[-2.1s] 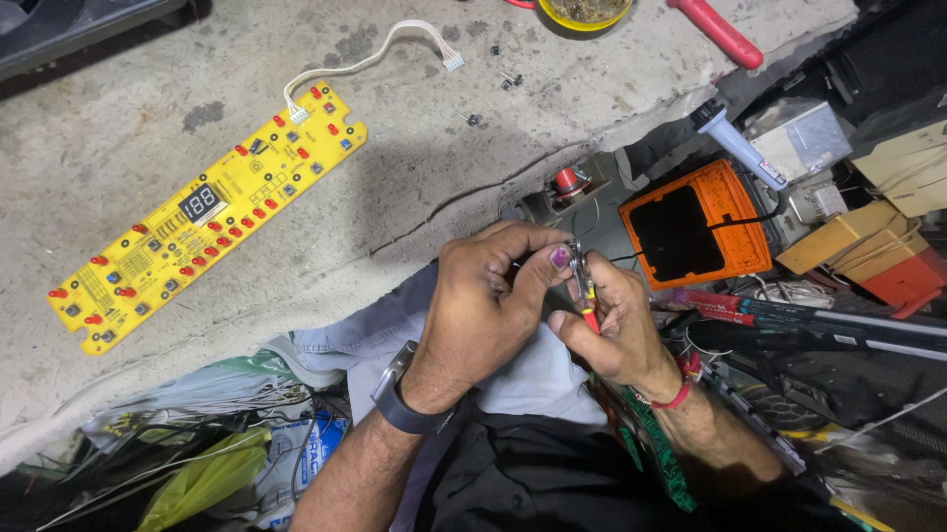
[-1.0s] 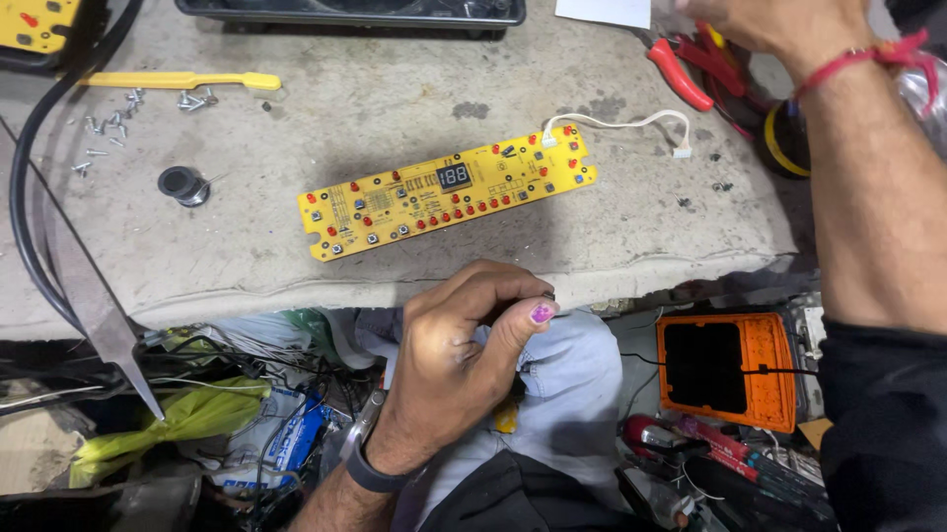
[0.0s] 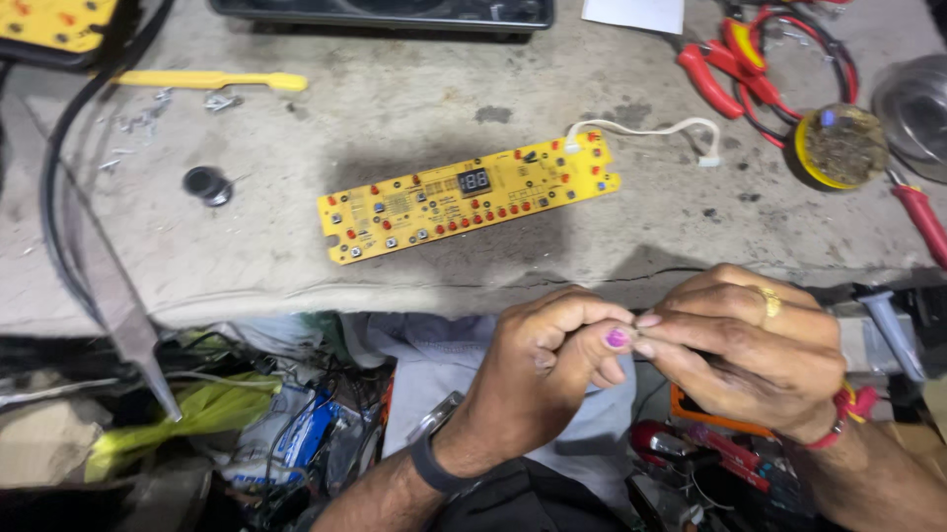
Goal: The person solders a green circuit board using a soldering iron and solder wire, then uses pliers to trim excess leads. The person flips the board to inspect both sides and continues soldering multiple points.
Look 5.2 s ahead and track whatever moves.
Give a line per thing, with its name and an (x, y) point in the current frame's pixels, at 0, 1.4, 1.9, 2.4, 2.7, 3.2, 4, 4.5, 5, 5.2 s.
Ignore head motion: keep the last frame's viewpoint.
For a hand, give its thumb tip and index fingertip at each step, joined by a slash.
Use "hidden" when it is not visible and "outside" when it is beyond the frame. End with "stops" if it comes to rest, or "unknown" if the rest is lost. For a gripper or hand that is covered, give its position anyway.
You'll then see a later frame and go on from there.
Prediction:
yellow and green circuit board: (469, 197) (469, 197) (469, 197) (473, 224) (463, 222) (462, 221) (490, 204) (477, 189) (487, 182) (496, 156)
tiny push-button switch: (635, 327) hidden (596, 165) (565, 189) (570, 188) (573, 187) (592, 177) hidden hidden hidden
right hand: (639, 338)/(654, 318) (803, 141)/(817, 134) (621, 169)/(622, 161) (578, 200)/(576, 178) (584, 197)/(585, 178) (581, 194)/(587, 178) (606, 223)/(605, 176) (598, 188)/(598, 162) (604, 181)/(616, 140) (760, 251)/(798, 219)

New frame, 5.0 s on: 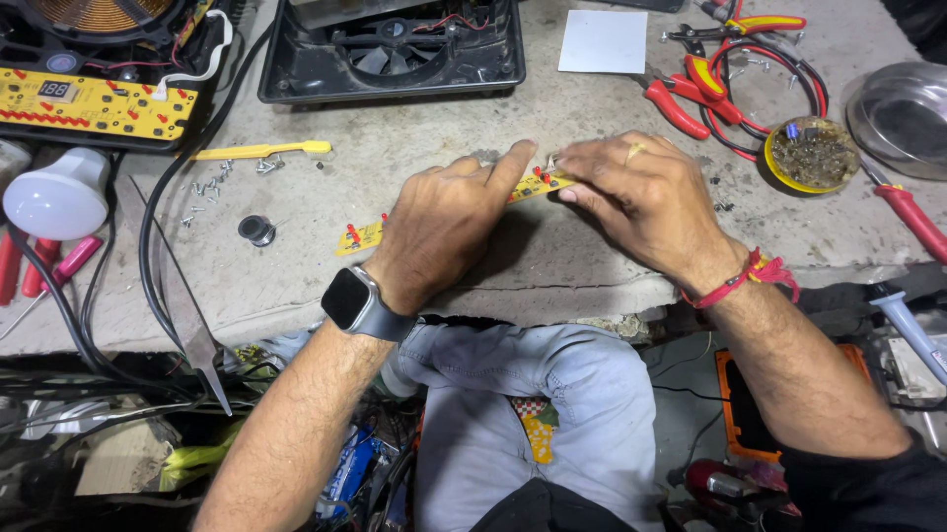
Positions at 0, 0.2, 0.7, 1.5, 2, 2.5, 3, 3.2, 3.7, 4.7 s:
yellow and green circuit board: (466, 204) (479, 186) (473, 171) (508, 181) stops
grey-blue soldering iron: (907, 328) (907, 328) (920, 319) (741, 278) (727, 268) (716, 251) (716, 251) (714, 251) (715, 245) (706, 251)
left hand: (491, 197)/(523, 139) (477, 191)/(507, 115) (493, 181)/(512, 110) (503, 179)/(525, 112) (512, 174)/(534, 112) (519, 171)/(537, 112) (518, 175)/(536, 114) (515, 173)/(536, 111) (509, 174)/(536, 108) (507, 175)/(534, 117)
right hand: (563, 195)/(566, 160) (700, 242)/(730, 211) (936, 343)/(887, 341) (744, 286)/(769, 268) (719, 270)/(743, 257) (706, 244)/(712, 236) (706, 245)/(718, 241) (706, 243)/(718, 240) (704, 239)/(713, 232) (702, 251)/(704, 236)

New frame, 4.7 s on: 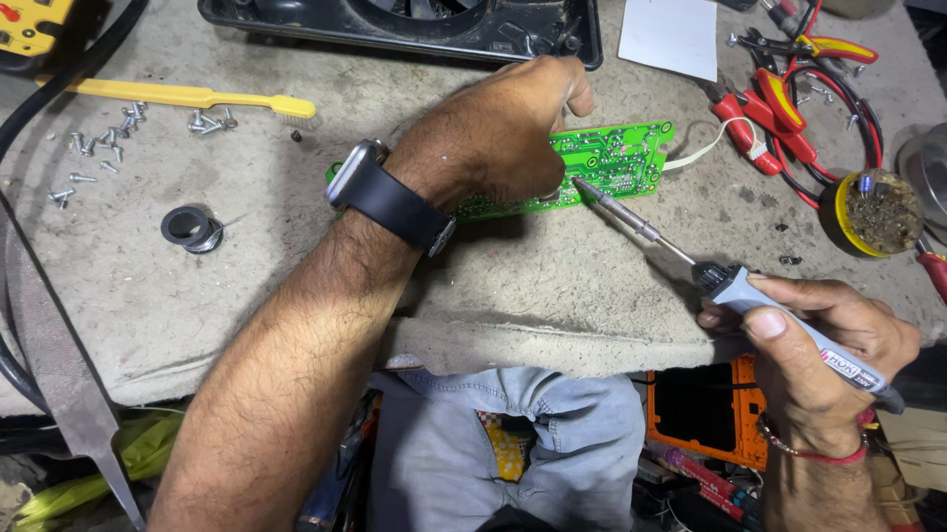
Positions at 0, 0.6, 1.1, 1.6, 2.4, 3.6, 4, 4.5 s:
grey-blue soldering iron: (749, 299) (753, 296) (749, 293) (720, 307) (696, 315) (744, 301) (749, 297) (697, 335)
left hand: (532, 174)/(574, 106) (529, 176)/(572, 100) (524, 173)/(571, 100) (536, 182)/(567, 102) (555, 181)/(562, 144) (544, 183)/(571, 124) (546, 179)/(578, 111) (543, 177)/(577, 104)
right hand: (761, 306)/(754, 284) (773, 306)/(760, 293) (768, 297)/(747, 287) (723, 314)/(737, 290) (688, 323)/(718, 299) (766, 304)/(751, 292) (763, 309)/(754, 293) (698, 340)/(725, 324)

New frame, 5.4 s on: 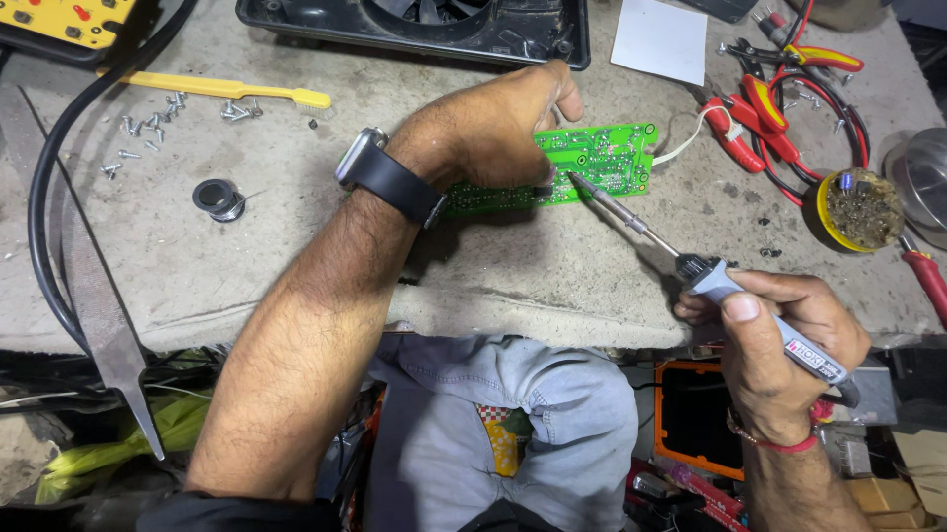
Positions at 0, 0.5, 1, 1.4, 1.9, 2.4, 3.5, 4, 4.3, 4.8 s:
yellow and green circuit board: (500, 173) (504, 174) (503, 174) (504, 172) (537, 153) (522, 228) (502, 223) (500, 225) (513, 203) (505, 189)
grey-blue soldering iron: (728, 293) (727, 290) (742, 291) (815, 306) outside (906, 422) hidden hidden hidden (871, 383)
left hand: (539, 178)/(569, 110) (538, 177)/(570, 111) (539, 176)/(570, 111) (537, 178)/(566, 109) (525, 175)/(574, 92) (552, 273)/(569, 155) (445, 227)/(450, 218) (486, 274)/(461, 232) (483, 228)/(456, 228) (462, 212)/(483, 177)
right hand: (744, 296)/(732, 287) (742, 293)/(736, 290) (774, 296)/(756, 290) (854, 323)/(824, 319) outside (945, 435)/(917, 430) (875, 403)/(857, 401) (871, 387)/(864, 383) unknown

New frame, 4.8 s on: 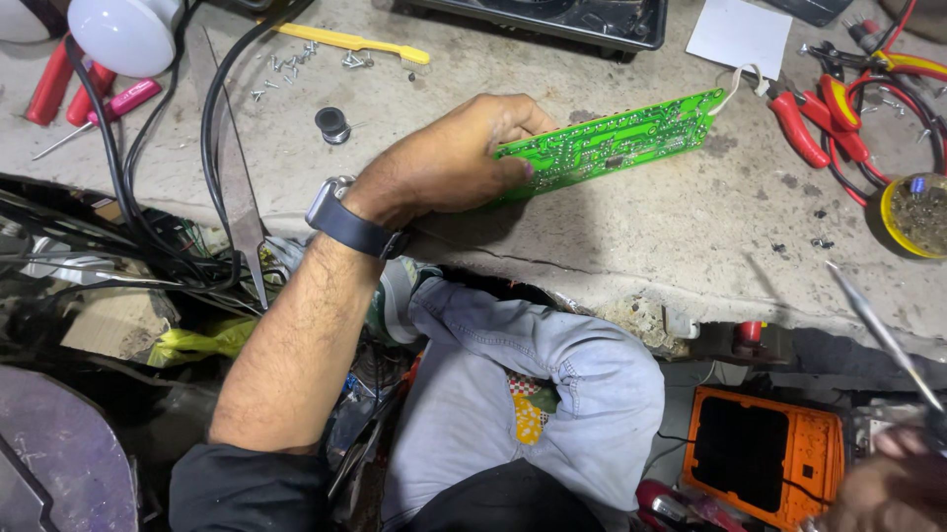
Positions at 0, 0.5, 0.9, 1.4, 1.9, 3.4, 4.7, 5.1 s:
grey-blue soldering iron: (929, 406) (715, 297) (709, 295) (700, 297) (701, 286) (711, 291) stops
left hand: (528, 171)/(552, 144) (540, 134)/(555, 147) (542, 135)/(561, 143) (538, 133)/(556, 145) (539, 134)/(555, 145) (540, 133)/(557, 142) (536, 140)/(561, 148) (543, 134)/(560, 145)
right hand: (879, 417)/(883, 406) (707, 293)/(737, 289) (697, 291)/(726, 290) (680, 298)/(721, 285) (679, 289)/(727, 273) (692, 294)/(734, 284) (701, 294)/(730, 284) (700, 291)/(726, 282)

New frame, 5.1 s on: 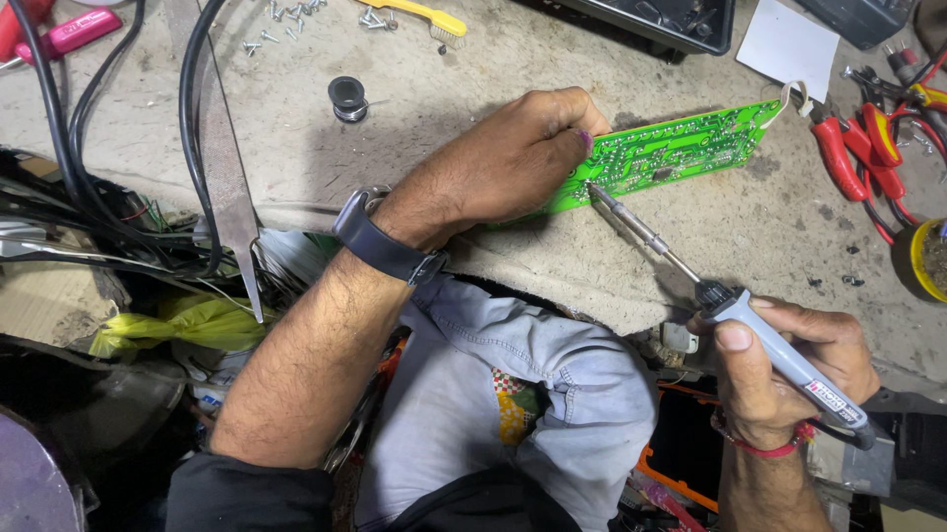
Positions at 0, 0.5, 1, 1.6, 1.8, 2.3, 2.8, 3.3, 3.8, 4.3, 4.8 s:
yellow and green circuit board: (618, 163) (629, 152) (622, 153) (615, 155) (613, 156) (621, 161) (619, 162) (618, 204) (588, 222) (584, 244) (588, 243)
grey-blue soldering iron: (743, 318) (726, 282) (717, 304) (709, 320) (744, 294) (740, 308) (751, 301) (807, 351) (809, 338) (914, 333) (874, 339)
left hand: (589, 135)/(601, 147) (601, 127)/(605, 133) (586, 128)/(595, 136) (575, 130)/(587, 150) (579, 135)/(594, 153) (574, 167)/(594, 171) (560, 185)/(570, 185) (586, 240)/(592, 233) (567, 339)/(571, 299) (565, 357)/(573, 299) (570, 344)/(576, 298)
right hand: (735, 322)/(753, 309) (673, 284)/(690, 280) (689, 305)/(720, 296) (697, 314)/(740, 319) (732, 300)/(762, 300) (729, 319)/(758, 305) (747, 313)/(769, 302) (816, 368)/(816, 348) (811, 355)/(799, 338) (888, 351)/(884, 356) (868, 366)/(862, 355)

